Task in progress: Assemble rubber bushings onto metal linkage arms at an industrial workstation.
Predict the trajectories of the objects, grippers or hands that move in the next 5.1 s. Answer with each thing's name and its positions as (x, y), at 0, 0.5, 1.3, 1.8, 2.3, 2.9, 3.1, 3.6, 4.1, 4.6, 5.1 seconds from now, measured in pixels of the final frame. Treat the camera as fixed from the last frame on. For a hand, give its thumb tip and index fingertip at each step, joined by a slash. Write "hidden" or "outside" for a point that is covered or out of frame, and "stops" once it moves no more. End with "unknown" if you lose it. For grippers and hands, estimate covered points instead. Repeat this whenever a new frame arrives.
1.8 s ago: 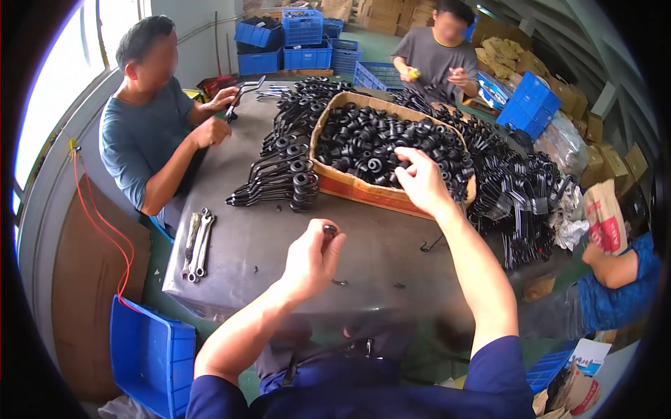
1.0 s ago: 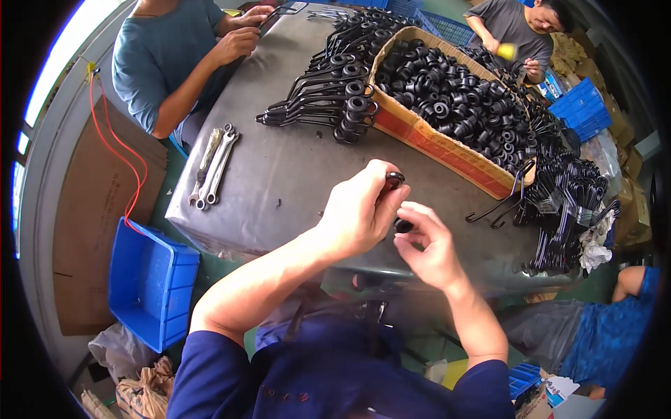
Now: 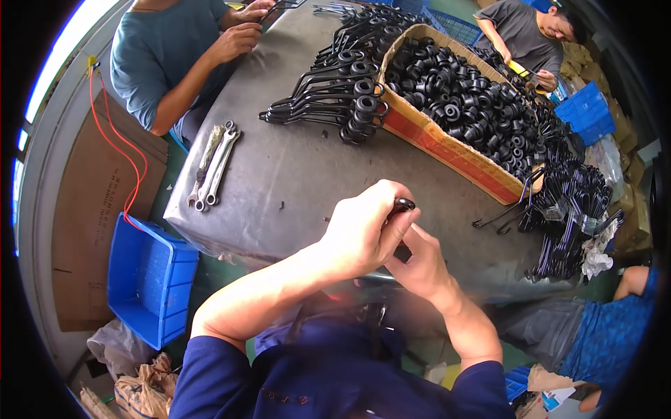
black V-shaped metal linkage arm: (401, 209) (397, 206) (383, 216) (327, 187) (365, 245) (369, 239) (368, 238) (321, 230) (288, 182) (290, 191) (290, 191)
black V-shaped metal linkage arm: (512, 208) (512, 208) (512, 208) (512, 208) (512, 208) (512, 208) (512, 208) (512, 208) (494, 196) (413, 189) (419, 192)
black rubber bushing: (402, 251) hidden hidden (362, 169) (339, 205) (338, 199) (336, 198) (320, 184) (293, 138) stops
black rubber bushing: hidden hidden (453, 117) (455, 162) (404, 215) (382, 216) (386, 214) (363, 203) (330, 160) (339, 161) (339, 161)
left hand: (407, 214)/(405, 202) (410, 211)/(404, 198) (399, 218)/(387, 206) (324, 157)/(321, 155) (364, 263)/(361, 252) (377, 249)/(369, 237) (373, 247)/(364, 235) (319, 246)/(315, 240) (276, 212)/(273, 192) (411, 189)/(402, 164) (414, 194)/(404, 195)
right hand: (384, 251)/(392, 235) (449, 206)/(457, 184) (446, 114)/(453, 107) (448, 171)/(466, 147) (400, 231)/(409, 207) (389, 226)/(390, 204) (419, 184)/(423, 167) (461, 183)/(469, 175) (482, 206)/(484, 205) (386, 230)/(385, 215) (475, 138)/(475, 122)

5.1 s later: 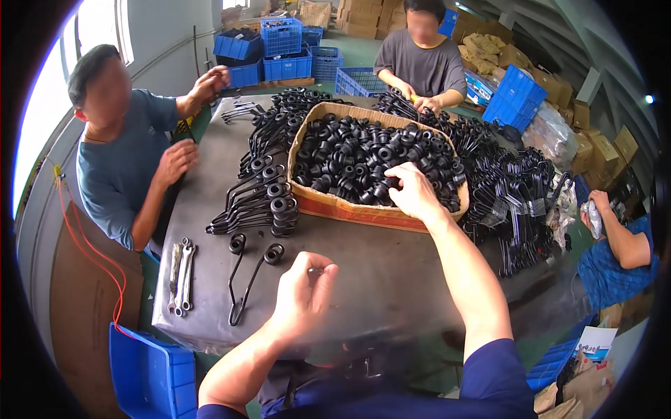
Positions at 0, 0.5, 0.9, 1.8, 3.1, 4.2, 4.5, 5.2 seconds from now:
black V-shaped metal linkage arm: (313, 272) (321, 269) (325, 279) (314, 284) (324, 288) (331, 309) (331, 311) (292, 311)
black rubber bushing: (392, 181) (407, 191) (353, 310) hidden (316, 269) (310, 291) (308, 294) (289, 271)
black rubber bushing: hidden hidden hidden hidden (393, 243) (350, 292) (346, 293) (331, 293)
left hand: (333, 267)/(327, 270) (339, 266)/(331, 265) (342, 276)/(334, 272) (337, 277)/(330, 278) (314, 288)/(312, 273) (344, 332)/(343, 314) (343, 327)/(345, 311) (292, 333)/(278, 303)
right hand: (393, 191)/(389, 176) (401, 205)/(399, 191) (342, 312)/(334, 302) (318, 269)/(317, 265) (402, 243)/(394, 230) (356, 290)/(356, 273) (335, 246)/(332, 245) (422, 287)/(420, 282)

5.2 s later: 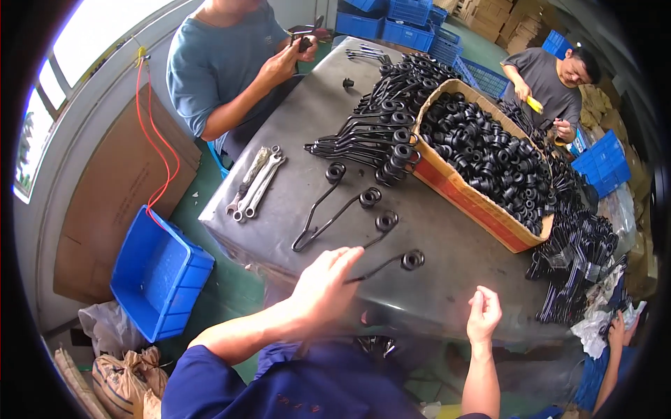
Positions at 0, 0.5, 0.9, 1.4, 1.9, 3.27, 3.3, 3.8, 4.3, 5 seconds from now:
black V-shaped metal linkage arm: (369, 262) (338, 217) (347, 218) stops
black rubber bushing: (386, 221) (346, 177) (357, 177) stops
black rubber bushing: (412, 260) (378, 204) (386, 206) stops
taped bundle of black linkage arms: hidden hidden (596, 272) (596, 272) (587, 275) (583, 251) stops
taped bundle of black linkage arms: hidden (651, 255) (651, 255) (651, 255) (651, 255) (651, 255) (651, 255) (533, 275) (478, 279) (520, 274)
left hand: (353, 283)/(358, 248) (307, 236)/(311, 209) (306, 231)/(312, 208) (305, 233)/(309, 210) (303, 235)/(307, 210) (309, 236)/(313, 213) (309, 236)/(314, 212) (316, 238)/(320, 214) (332, 241)/(332, 217) (325, 241)/(331, 217)
right hand: (478, 293)/(479, 288) (464, 292)/(468, 287) (466, 294)/(470, 289) (577, 287)/(588, 284) (583, 273)/(596, 271) (587, 247)/(592, 246) (588, 246)/(595, 243) (507, 300)/(525, 271) (477, 293)/(485, 266) (429, 265)/(457, 243)

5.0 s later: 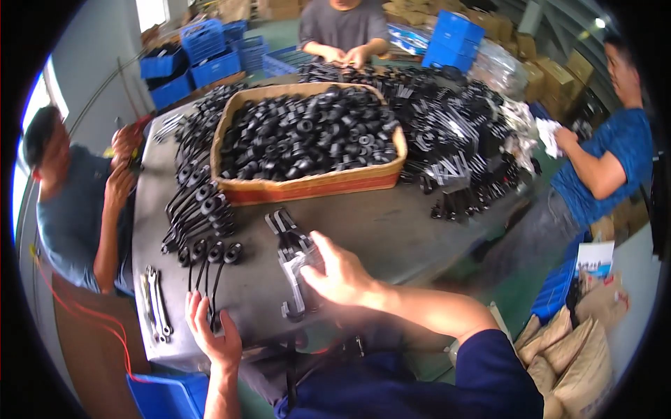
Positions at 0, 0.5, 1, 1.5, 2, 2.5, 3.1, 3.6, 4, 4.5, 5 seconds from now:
taped bundle of black linkage arms: (297, 264) (287, 263) (288, 269) (299, 264) (291, 262) (275, 268) (270, 284) (287, 265) (297, 258) stops
red utility knife: hidden hidden hidden hidden hidden hidden (499, 193) (525, 181) (450, 211) (333, 255) (338, 266)
left hand: (220, 313)/(204, 296) (278, 286)/(256, 258) (276, 292)/(253, 263) (292, 284)/(263, 255) (278, 283)/(265, 251) (255, 289)/(247, 257) (252, 313)/(238, 283) (280, 286)/(265, 258) (291, 274)/(281, 251) (294, 269)/(286, 259) (295, 270)/(289, 260)
right hand: (305, 269)/(315, 231) (307, 268)/(306, 231) (429, 237)/(431, 223) (439, 261)/(439, 253) (460, 250)/(460, 243) (506, 199)/(508, 196) (505, 180)/(505, 178) (536, 189)/(533, 188) (480, 223)/(470, 207) (360, 267)/(361, 249) (360, 281)/(353, 267)

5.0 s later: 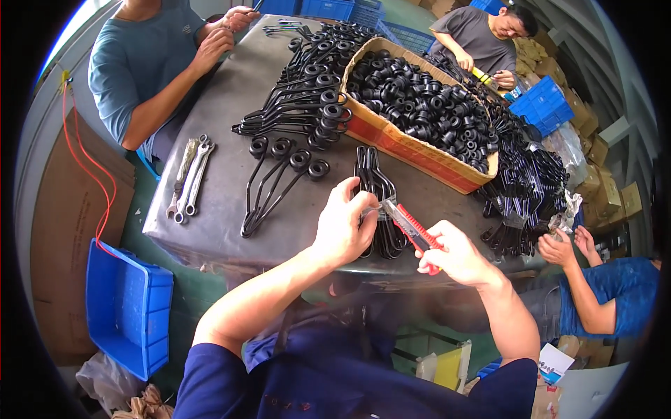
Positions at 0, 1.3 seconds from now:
red utility knife: (413, 231) (420, 245)

